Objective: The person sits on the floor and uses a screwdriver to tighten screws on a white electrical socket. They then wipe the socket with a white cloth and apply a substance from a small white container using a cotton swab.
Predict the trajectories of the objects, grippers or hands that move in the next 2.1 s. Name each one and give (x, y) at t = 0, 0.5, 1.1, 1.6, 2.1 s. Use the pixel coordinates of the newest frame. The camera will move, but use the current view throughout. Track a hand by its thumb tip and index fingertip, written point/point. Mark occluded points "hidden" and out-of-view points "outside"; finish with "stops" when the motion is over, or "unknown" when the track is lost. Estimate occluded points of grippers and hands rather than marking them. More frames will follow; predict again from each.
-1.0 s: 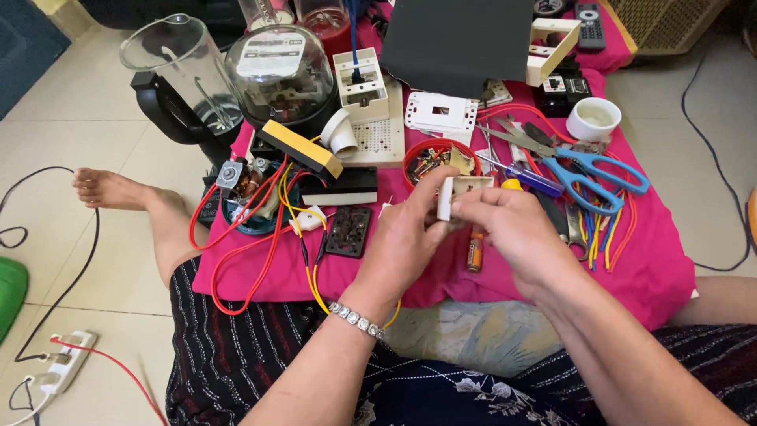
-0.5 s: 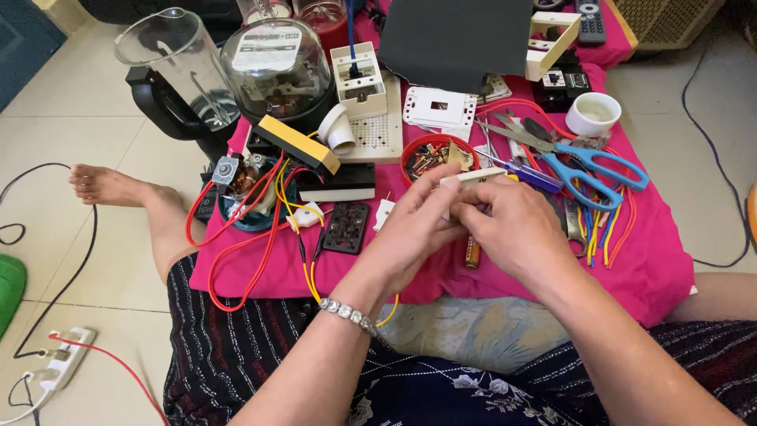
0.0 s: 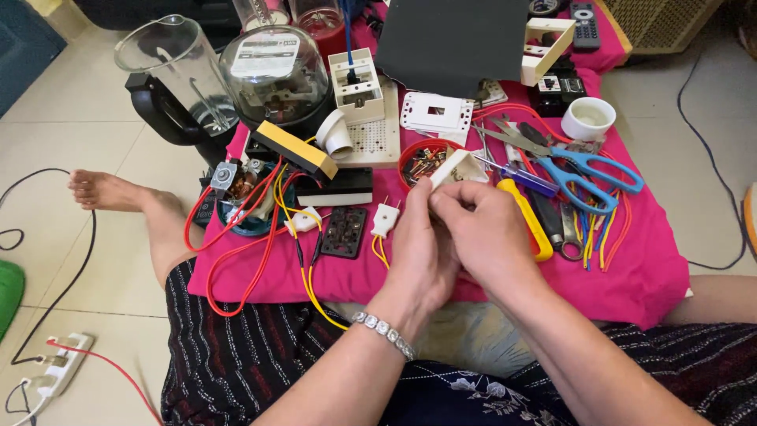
white electrical socket housing: (459, 173) (459, 174) (448, 169) (448, 173) (397, 145)
left hand: (425, 185)/(446, 178) (430, 173)/(442, 154) (412, 172)/(439, 171) (413, 165)/(459, 169) (358, 148)/(422, 141)
right hand: (436, 203)/(429, 205) (442, 214)/(434, 214) (440, 207)/(438, 204) (446, 199)/(442, 197) (467, 175)/(461, 175)

